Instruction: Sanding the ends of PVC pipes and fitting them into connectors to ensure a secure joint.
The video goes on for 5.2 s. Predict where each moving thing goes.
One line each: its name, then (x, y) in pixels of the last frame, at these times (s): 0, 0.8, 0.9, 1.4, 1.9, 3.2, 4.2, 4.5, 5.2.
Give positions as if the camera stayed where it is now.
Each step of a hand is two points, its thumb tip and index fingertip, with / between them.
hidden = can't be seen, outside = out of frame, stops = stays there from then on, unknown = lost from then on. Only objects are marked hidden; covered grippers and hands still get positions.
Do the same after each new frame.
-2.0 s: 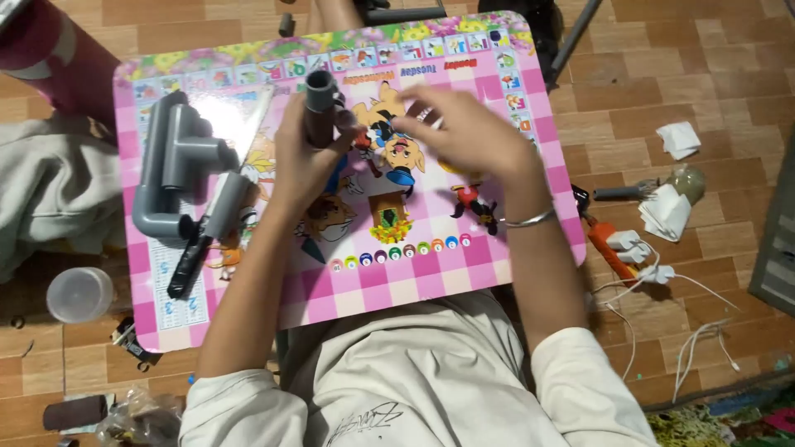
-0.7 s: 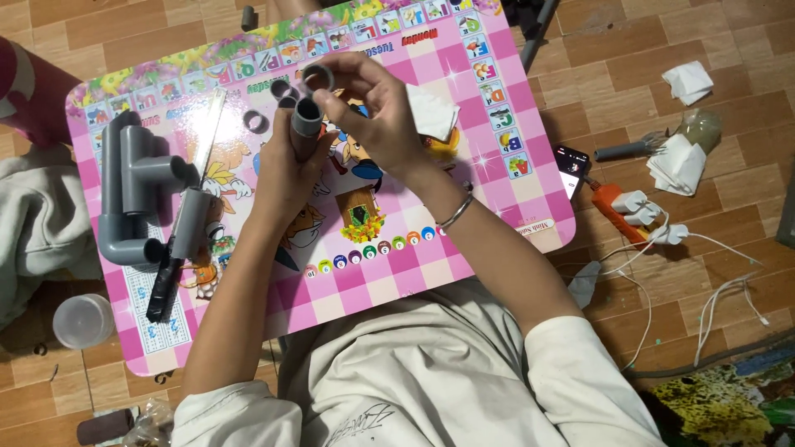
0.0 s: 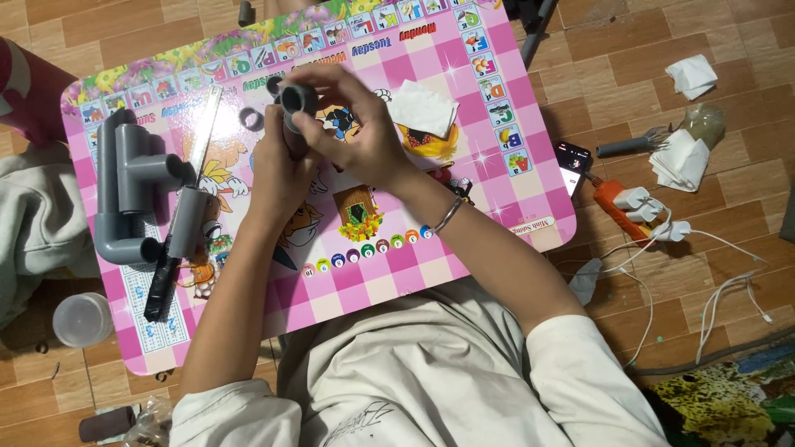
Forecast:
short gray PVC connector sleeve: (292, 99) (315, 77) (316, 75) (299, 95) (299, 96) (294, 98) (295, 106) (288, 114) (299, 108)
left hand: (315, 150)/(294, 112) (312, 138)/(306, 106) (313, 136)/(303, 103) (308, 136)/(285, 94) (320, 144)/(289, 105) (323, 142)/(275, 104) (325, 145)/(280, 102) (336, 133)/(271, 102) (333, 144)/(282, 106)
right hand: (299, 126)/(290, 81) (315, 92)/(316, 69) (317, 92)/(317, 69) (294, 118)/(291, 74) (296, 119)/(293, 78) (301, 132)/(284, 74) (305, 141)/(291, 79) (292, 140)/(282, 79) (296, 125)/(283, 86)

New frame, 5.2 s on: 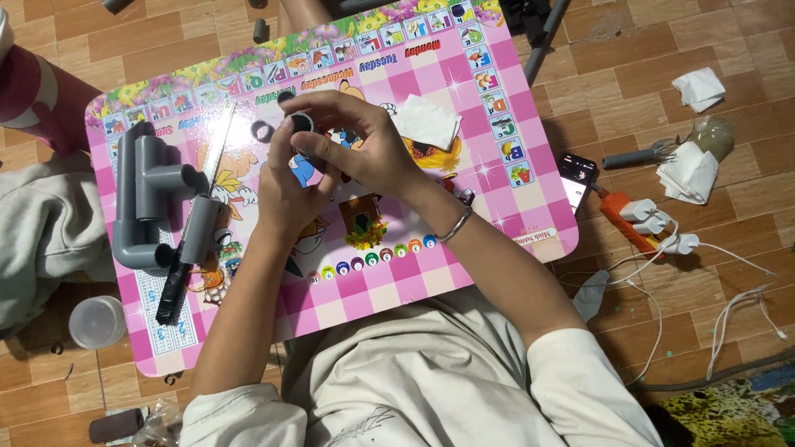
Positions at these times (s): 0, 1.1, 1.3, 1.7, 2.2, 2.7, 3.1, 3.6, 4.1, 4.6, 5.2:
short gray PVC connector sleeve: (299, 124) (308, 124) (313, 122) (309, 120) (325, 107) (333, 96) (327, 96) (315, 115) stops
thin dark PVC ring: hidden hidden hidden hidden (308, 219) (290, 146) (304, 119) (286, 117) (307, 113) stops
left hand: (334, 156)/(284, 121) (335, 159)/(317, 117) (338, 160)/(317, 118) (337, 161)/(318, 121) (301, 240)/(293, 209) (285, 175)/(274, 144) (300, 142)/(287, 108) (289, 134)/(259, 107) (305, 138)/(287, 104) (299, 133)/(291, 106) (299, 136)/(296, 114)
right hand: (296, 141)/(284, 103) (300, 143)/(293, 103) (301, 146)/(291, 99) (303, 147)/(283, 103) (312, 136)/(293, 94) (313, 123)/(307, 81) (313, 124)/(303, 76) (306, 148)/(296, 103) stops

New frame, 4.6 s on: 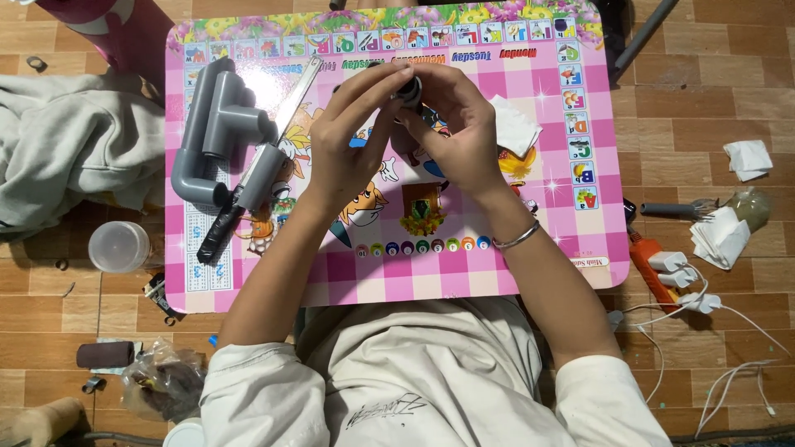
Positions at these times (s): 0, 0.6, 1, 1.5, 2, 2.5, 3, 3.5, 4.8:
left hand: (398, 103)/(409, 74) (398, 106)/(410, 83) (397, 109)/(391, 66) (389, 103)/(379, 65) (384, 104)/(382, 73) (377, 101)/(378, 68) (355, 94)/(358, 60) stops
right hand: (402, 120)/(408, 74) (402, 118)/(406, 71) (399, 116)/(408, 70) (396, 119)/(407, 67) (395, 120)/(403, 73) (412, 145)/(426, 47) (488, 92)/(466, 44) (469, 111)/(437, 58) (461, 113)/(437, 58)

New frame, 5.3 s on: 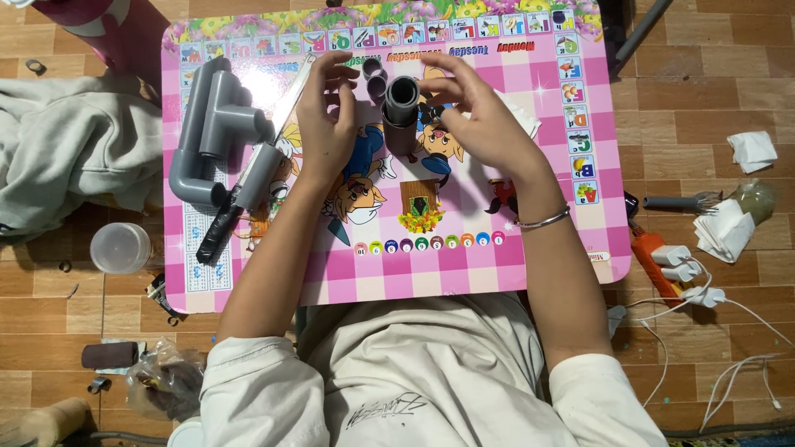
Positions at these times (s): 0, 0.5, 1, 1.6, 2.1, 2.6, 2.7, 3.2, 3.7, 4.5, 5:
gray PVC pipe wrapped in brown sandpaper: (400, 127) (399, 122) (394, 140) (394, 140) (400, 109) (367, 95) (359, 96) (352, 106) (373, 120) stops
short gray PVC connector sleeve: (402, 93) (403, 93) (392, 152) (396, 266) (396, 266) (396, 266) (396, 266) (383, 229) (390, 104) (403, 102) (403, 100)
thin dark PVC ring: (402, 91) (403, 91) (392, 154) hidden hidden hidden hidden (394, 268) stops
left hand: (348, 88)/(352, 55) (348, 87)/(353, 56) (350, 86)/(353, 57) (351, 76)/(358, 60) (411, 121)/(394, 77) (348, 76)/(361, 65) (337, 71)/(353, 61) (337, 72)/(354, 66) (357, 82)/(391, 100) (355, 83)/(401, 108) (358, 79)/(397, 111)
right hand: (454, 121)/(422, 56) (398, 157)/(393, 131) (395, 169)/(379, 131) (395, 167)/(376, 128) (413, 143)/(395, 111) (405, 170)/(422, 153) (414, 245)/(391, 219) (397, 238)/(381, 220) (393, 122)/(393, 94) (421, 101)/(397, 87) (420, 104)/(400, 68)

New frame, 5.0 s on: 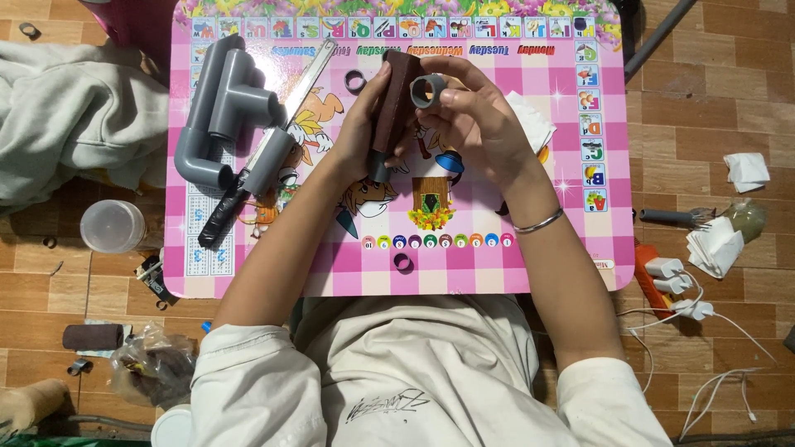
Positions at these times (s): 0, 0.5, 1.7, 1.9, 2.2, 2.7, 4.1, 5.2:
short gray PVC connector sleeve: (427, 92) (424, 87) (402, 102) (399, 103) (411, 94) (408, 100) (401, 122) (409, 107)
left hand: (381, 67)/(416, 104) (382, 70)/(417, 109) (368, 62)/(425, 68) (366, 62)/(416, 66) (375, 66)/(422, 82) (372, 69)/(419, 79) (381, 73)/(420, 83) (379, 66)/(408, 123)
right hand: (444, 97)/(427, 59) (439, 100)/(435, 66) (404, 117)/(408, 103) (398, 118)/(399, 103) (411, 107)/(416, 84) (404, 115)/(413, 92) (393, 135)/(402, 114) (403, 119)/(412, 101)

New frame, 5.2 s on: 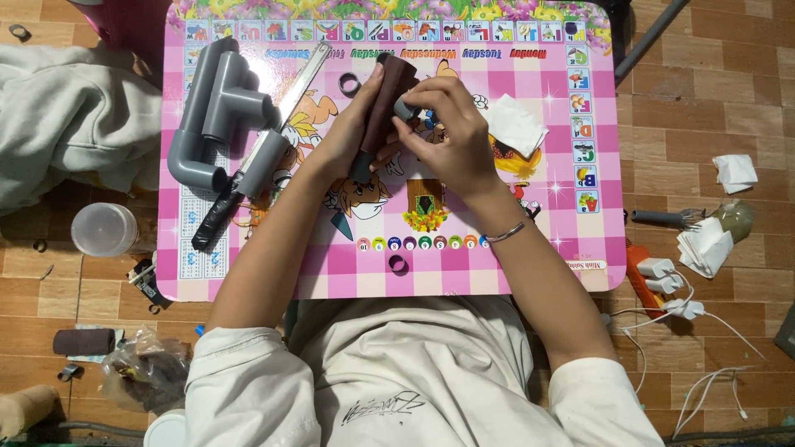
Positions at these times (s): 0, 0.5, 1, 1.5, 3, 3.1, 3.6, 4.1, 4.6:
gray PVC pipe wrapped in brown sandpaper: (383, 114) (396, 130) (386, 124) (387, 124) (391, 142) (385, 161) (384, 131) (394, 134) (401, 139)
short gray PVC connector sleeve: (405, 108) (462, 69) (415, 99) (419, 98) (468, 115) (495, 95) (451, 111) (449, 110) (438, 130)
left hand: (375, 67)/(404, 124) (396, 84)/(430, 121) (379, 76)/(411, 124) (385, 78)/(407, 140) (409, 101)/(445, 140) (411, 121)/(410, 182) (387, 86)/(411, 142) (396, 91)/(415, 147) (401, 95)/(423, 146)
right hand: (399, 120)/(408, 102) (451, 74)/(470, 62) (407, 112)/(425, 95) (406, 113)/(432, 96) (446, 128)/(446, 107) (471, 96)/(463, 82) (414, 123)/(433, 43) (412, 130)/(442, 31) (403, 158)/(431, 40)

